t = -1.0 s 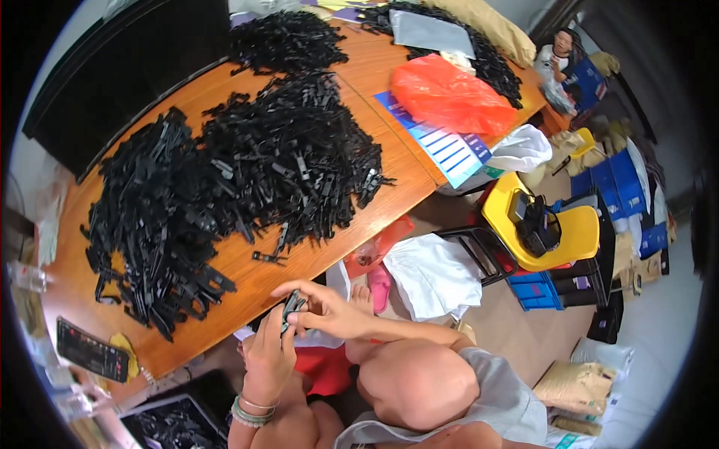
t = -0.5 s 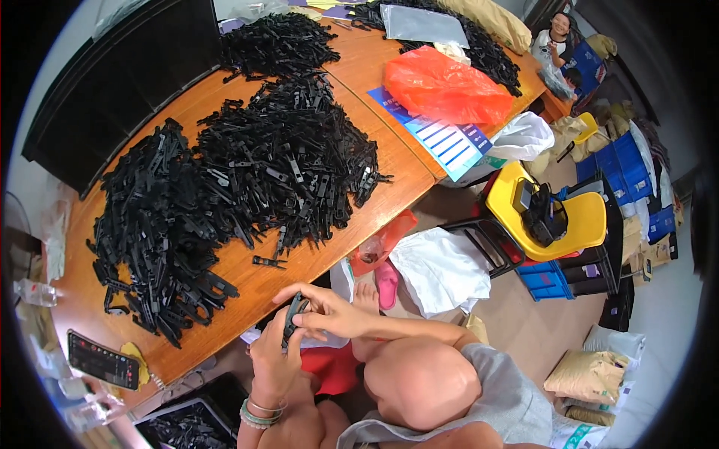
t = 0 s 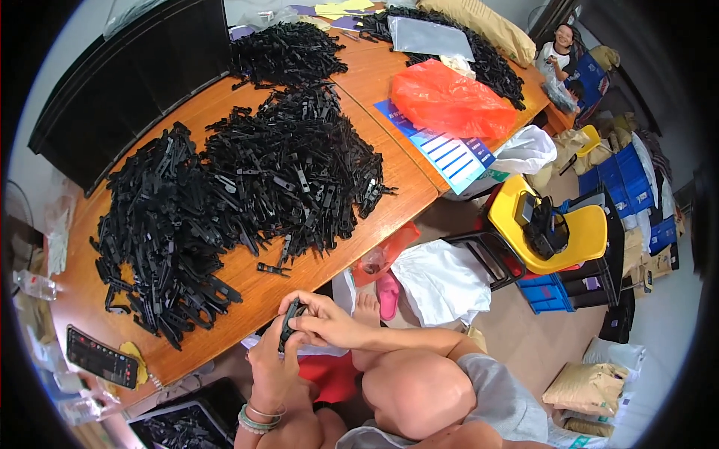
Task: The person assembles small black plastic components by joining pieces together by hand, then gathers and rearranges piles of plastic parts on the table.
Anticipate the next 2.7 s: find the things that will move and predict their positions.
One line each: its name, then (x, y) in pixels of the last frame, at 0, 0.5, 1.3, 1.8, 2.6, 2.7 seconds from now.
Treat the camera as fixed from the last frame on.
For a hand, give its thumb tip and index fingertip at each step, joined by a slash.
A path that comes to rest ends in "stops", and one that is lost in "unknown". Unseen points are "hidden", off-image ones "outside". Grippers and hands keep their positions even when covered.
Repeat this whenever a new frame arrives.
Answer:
black plastic clip assembly: (290, 322) (296, 322) (315, 314) (314, 325) (303, 321) (301, 322)
left hand: (292, 334)/(287, 316) (303, 331)/(291, 315) (314, 340)/(296, 324) (327, 343)/(304, 320) (306, 334)/(292, 311) (306, 334)/(292, 311)
right hand: (290, 318)/(279, 307) (305, 306)/(289, 305) (310, 320)/(297, 304) (322, 301)/(303, 307) (311, 311)/(292, 299) (312, 311)/(293, 299)

